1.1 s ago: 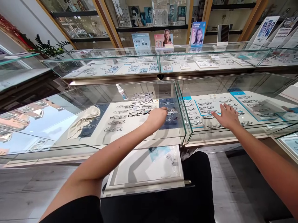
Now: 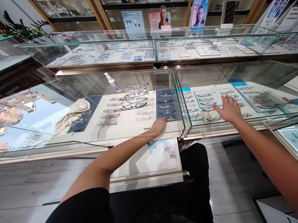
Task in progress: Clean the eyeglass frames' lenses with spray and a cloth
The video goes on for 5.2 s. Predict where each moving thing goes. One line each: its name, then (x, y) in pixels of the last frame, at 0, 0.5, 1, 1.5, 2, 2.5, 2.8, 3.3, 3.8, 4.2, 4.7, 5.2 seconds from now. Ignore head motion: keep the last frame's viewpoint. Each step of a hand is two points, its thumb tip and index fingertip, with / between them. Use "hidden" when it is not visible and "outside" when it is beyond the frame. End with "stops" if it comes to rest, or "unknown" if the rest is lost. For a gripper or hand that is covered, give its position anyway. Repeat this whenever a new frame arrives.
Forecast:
bunch of black-rimmed eyeglasses: (135, 102) (135, 102) (135, 102) (135, 102) (135, 102) (135, 102) (135, 102) (135, 102) (135, 102) (135, 102) (133, 101) (105, 127)
left hand: (161, 123)/(167, 120) (164, 123)/(168, 119) (165, 112)/(166, 111) (159, 107)/(157, 102) (160, 105)/(157, 101) (161, 104)/(158, 100) (162, 104)/(158, 99) (159, 139)/(160, 131) (75, 130)/(75, 129) (67, 122)/(63, 114) (66, 123)/(65, 114) (60, 131)/(72, 125)
right hand: (213, 103)/(222, 97) (213, 103)/(222, 96) (213, 104)/(222, 96) (213, 104)/(222, 97) (213, 105)/(222, 96) (213, 105)/(222, 96) (213, 104)/(222, 96) (213, 102)/(222, 97) (190, 100)/(192, 104) (136, 109)/(138, 104) (137, 104)/(139, 105) (111, 129)/(115, 130)

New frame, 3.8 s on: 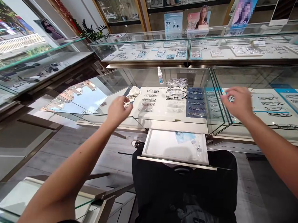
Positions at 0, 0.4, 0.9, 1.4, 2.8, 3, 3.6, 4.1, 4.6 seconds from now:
bunch of black-rimmed eyeglasses: (176, 94) (176, 94) (173, 93) (161, 107) (165, 109) stops
left hand: (135, 107)/(134, 106) (125, 101)/(121, 95) (124, 102)/(122, 96) (122, 107)/(127, 104) (134, 99)/(130, 94) stops
right hand: (231, 97)/(232, 101) (177, 99)/(177, 96) (177, 95)/(176, 96) (167, 108)/(166, 111) (167, 112)/(168, 113) (167, 111)/(168, 112) (167, 111)/(167, 110) (166, 112)/(167, 111) (165, 109)/(167, 109)

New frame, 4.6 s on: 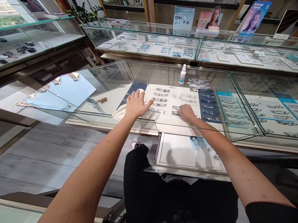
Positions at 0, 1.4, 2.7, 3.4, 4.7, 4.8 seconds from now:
bunch of thin-rimmed eyeglasses: (199, 85) (196, 87) (176, 150) (181, 99) (179, 99) (178, 98)
right hand: (178, 111)/(179, 111) (203, 90)/(201, 90) (184, 148)/(176, 149) (185, 101)/(182, 99) (180, 101)/(179, 101) (178, 103)/(178, 103)

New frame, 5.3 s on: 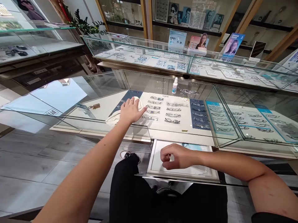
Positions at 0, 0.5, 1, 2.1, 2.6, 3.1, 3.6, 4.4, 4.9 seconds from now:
thin dark-frame eyeglasses: (189, 92) (187, 93) (186, 89) (174, 106) (173, 100) (173, 100) (175, 102) stops
cream cleaning cloth: (117, 116) (117, 116) (117, 116) (117, 116) (117, 116) (117, 116) (121, 113) (208, 116) (206, 114)
right hand: (163, 167)/(168, 164) (191, 96)/(190, 95) (190, 94)/(189, 92) (172, 114)/(173, 109) (170, 103)/(172, 102) (172, 103)/(172, 104) (166, 147)/(172, 147) (198, 137)/(198, 133) (172, 166)/(177, 141)

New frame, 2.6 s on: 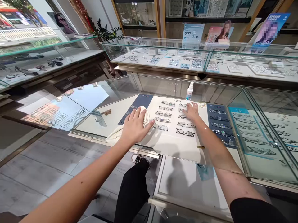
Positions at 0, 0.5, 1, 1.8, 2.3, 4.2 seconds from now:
cream cleaning cloth: (119, 131) (119, 131) (126, 127) (239, 139) (234, 132) (234, 132)
white drawer with plastic packets: (193, 183) (193, 183) (193, 183) (193, 183) (199, 182) hidden
empty white drawer: hidden hidden (110, 151) (110, 151) (110, 151) (125, 158)
left hand: (153, 120)/(145, 110) (153, 120)/(146, 110) (147, 119)/(145, 114) (197, 130)/(196, 131) (122, 168)/(126, 164) (143, 171)/(145, 174)
right hand: (183, 109)/(186, 108) (186, 111)/(186, 111) (178, 172)/(185, 174) (227, 177)/(227, 169) (186, 216)/(194, 179) (190, 154)/(191, 133)

